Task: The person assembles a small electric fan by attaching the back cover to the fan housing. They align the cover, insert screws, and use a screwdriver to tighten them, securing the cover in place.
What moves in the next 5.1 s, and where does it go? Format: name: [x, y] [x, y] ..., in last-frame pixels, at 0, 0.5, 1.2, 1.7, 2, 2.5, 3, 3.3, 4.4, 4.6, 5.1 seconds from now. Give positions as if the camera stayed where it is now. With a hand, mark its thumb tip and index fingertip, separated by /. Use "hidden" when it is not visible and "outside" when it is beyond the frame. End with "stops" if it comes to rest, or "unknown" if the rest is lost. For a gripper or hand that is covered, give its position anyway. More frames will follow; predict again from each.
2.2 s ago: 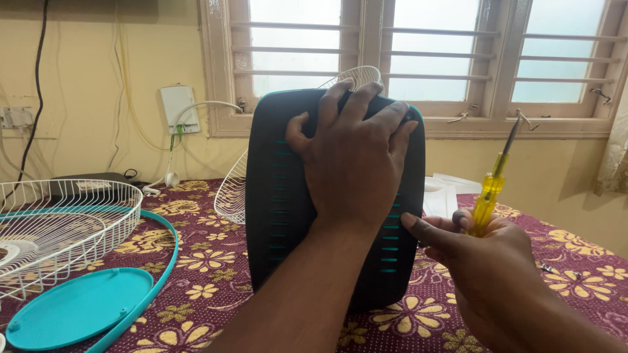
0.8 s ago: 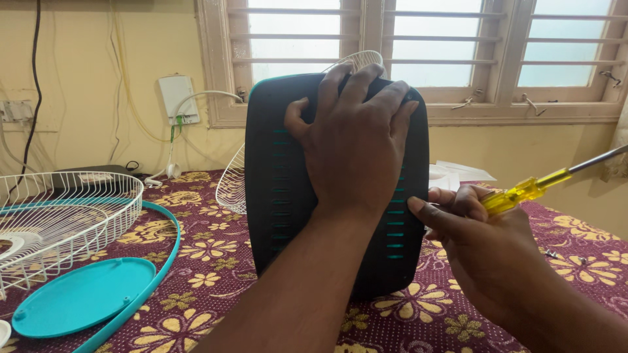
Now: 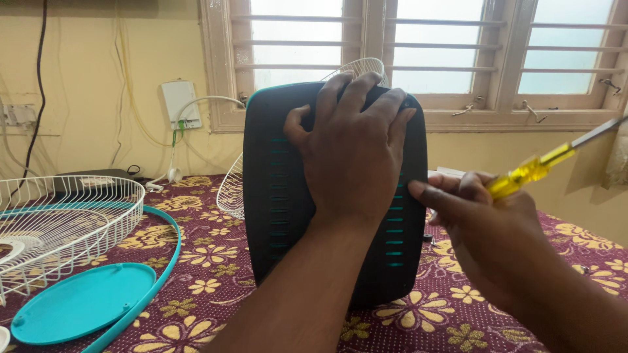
yellow-handled screwdriver: [534, 171] [531, 143] [486, 127] [470, 128] [467, 133] [472, 131] [494, 68] [490, 80] [469, 74] [466, 76] [469, 80]
left hand: [407, 114]/[396, 97] [401, 108]/[388, 94] [411, 109]/[400, 86] [412, 113]/[406, 83] [409, 113]/[394, 95] [410, 114]/[394, 99] [408, 116]/[393, 99] [406, 116]/[388, 101] [420, 121]/[375, 72] [423, 117]/[374, 80] [424, 118]/[371, 81]
right hand: [428, 195]/[474, 208] [423, 171]/[465, 180] [419, 140]/[435, 160] [416, 138]/[426, 156] [415, 141]/[425, 161] [415, 136]/[428, 151] [538, 59]/[483, 120] [515, 64]/[517, 82] [462, 78]/[467, 71] [460, 80]/[468, 70] [461, 84]/[471, 74]

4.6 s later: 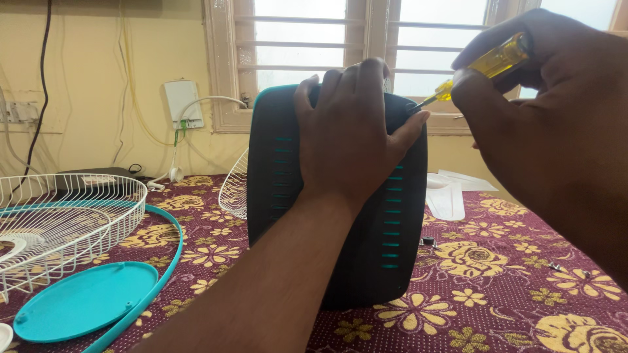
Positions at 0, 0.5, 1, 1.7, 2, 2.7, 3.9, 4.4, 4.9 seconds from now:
yellow-handled screwdriver: [471, 73] [474, 77] [478, 69] [487, 263] [470, 283] [483, 260] [455, 222] [460, 222] [466, 222]
left hand: [427, 115]/[378, 78] [428, 116]/[376, 78] [428, 113]/[377, 77] [421, 112]/[378, 77] [424, 112]/[379, 73] [426, 107]/[379, 76] [417, 105]/[381, 76] [418, 102]/[380, 79] [417, 99]/[383, 76]
right hand: [465, 77]/[473, 67] [466, 81]/[476, 72] [474, 73]/[486, 66] [500, 254]/[456, 291] [448, 243]/[430, 294] [407, 259]/[413, 282] [398, 277]/[424, 271] [405, 270]/[431, 267] [413, 264]/[429, 264]

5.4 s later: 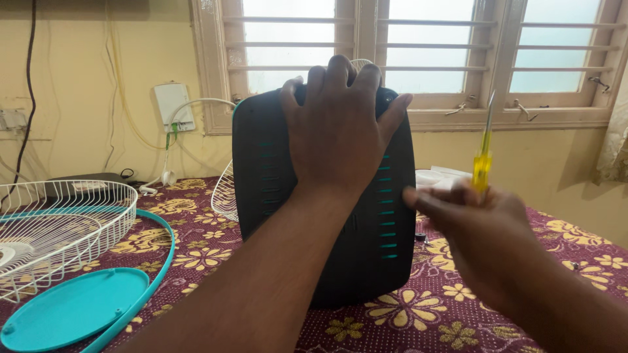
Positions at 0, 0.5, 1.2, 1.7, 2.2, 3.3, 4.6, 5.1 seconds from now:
yellow-handled screwdriver: [482, 166] [477, 128] [483, 126] [469, 120] [485, 67] [480, 106] [456, 58] [449, 39]
right hand: [416, 200]/[429, 212] [416, 162]/[447, 169] [413, 156]/[458, 176] [418, 156]/[429, 171] [516, 53]/[513, 63] [490, 122]/[464, 136] [406, 119]/[427, 121] [407, 99]/[429, 88]

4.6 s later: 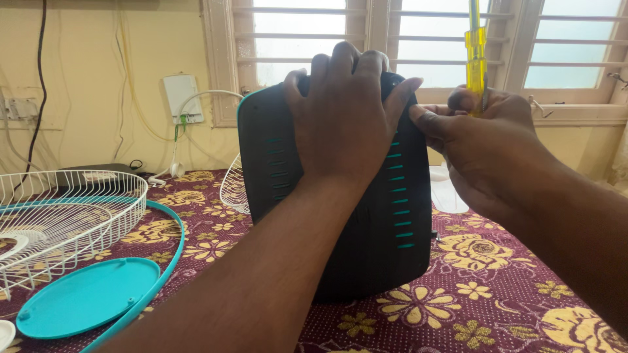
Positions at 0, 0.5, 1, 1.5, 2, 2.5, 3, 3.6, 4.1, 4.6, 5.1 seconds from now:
yellow-handled screwdriver: [476, 47] [468, 28] [461, 24] [444, 27] [443, 23] [464, 17] [507, 42] [473, 52] [461, 39] [468, 49] [458, 40]
left hand: [416, 81]/[377, 62] [412, 85]/[374, 68] [412, 79]/[371, 62] [412, 83]/[369, 69] [409, 78]/[370, 64] [413, 80]/[375, 63] [420, 84]/[377, 70] [422, 87]/[376, 66] stops
right hand: [421, 111]/[442, 113] [422, 91]/[445, 80] [423, 83]/[433, 63] [422, 98]/[445, 82] [419, 92]/[430, 79] [445, 61]/[444, 74] [518, 33]/[510, 47] [468, 48]/[472, 69] [481, 48]/[499, 76] [468, 59]/[486, 77] [473, 55]/[485, 70]

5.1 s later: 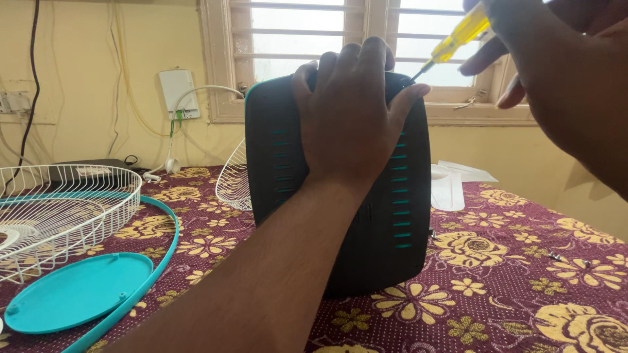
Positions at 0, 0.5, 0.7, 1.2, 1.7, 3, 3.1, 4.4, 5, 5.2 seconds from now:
yellow-handled screwdriver: [459, 37] [463, 46] [454, 36] [454, 40] [451, 49] [458, 54] [459, 55] [488, 70] [512, 70] [512, 75]
left hand: [425, 86]/[383, 65] [426, 87]/[381, 60] [424, 87]/[381, 59] [422, 85]/[380, 60] [421, 86]/[378, 61] [422, 96]/[399, 63] [422, 96]/[400, 63] [417, 110]/[388, 53] [362, 238]/[256, 203] [351, 220]/[265, 196]
right hand: [475, 53]/[486, 68] [472, 51]/[480, 60] [475, 53]/[481, 59] [475, 44]/[477, 48] [471, 42]/[467, 44] [480, 29]/[490, 51] [481, 28]/[491, 54] [481, 25]/[488, 62] [484, 74]/[501, 71] [491, 73]/[505, 77]

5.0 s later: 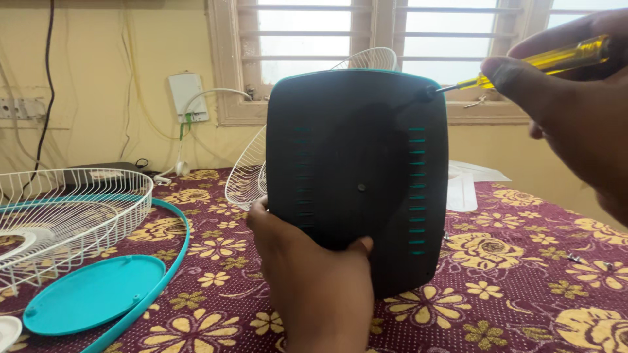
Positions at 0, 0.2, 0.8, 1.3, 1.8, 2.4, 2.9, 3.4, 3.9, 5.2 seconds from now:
teal fan housing with black vented cover: [357, 184] [357, 184] [368, 179] [369, 183] stops
yellow-handled screwdriver: [524, 69] [524, 74] [496, 122] [492, 147] [504, 134] [542, 34] [524, 30] [526, 31] [530, 37] [517, 34]
left hand: [370, 240]/[263, 204] [359, 221]/[273, 198] [357, 216]/[282, 195] [357, 215]/[288, 195] [356, 216]/[284, 186] [356, 221]/[286, 188] [357, 217]/[282, 183] [360, 216]/[281, 182] [360, 219]/[281, 172] [359, 217]/[277, 165]
right hand: [495, 73]/[513, 70] [502, 73]/[517, 76] [515, 115]/[502, 139] [523, 139]/[481, 164] [533, 132]/[490, 156] [517, 51]/[475, 95] [457, 94]/[481, 88] [468, 96]/[485, 85] [470, 97]/[477, 89] [452, 93]/[464, 97]

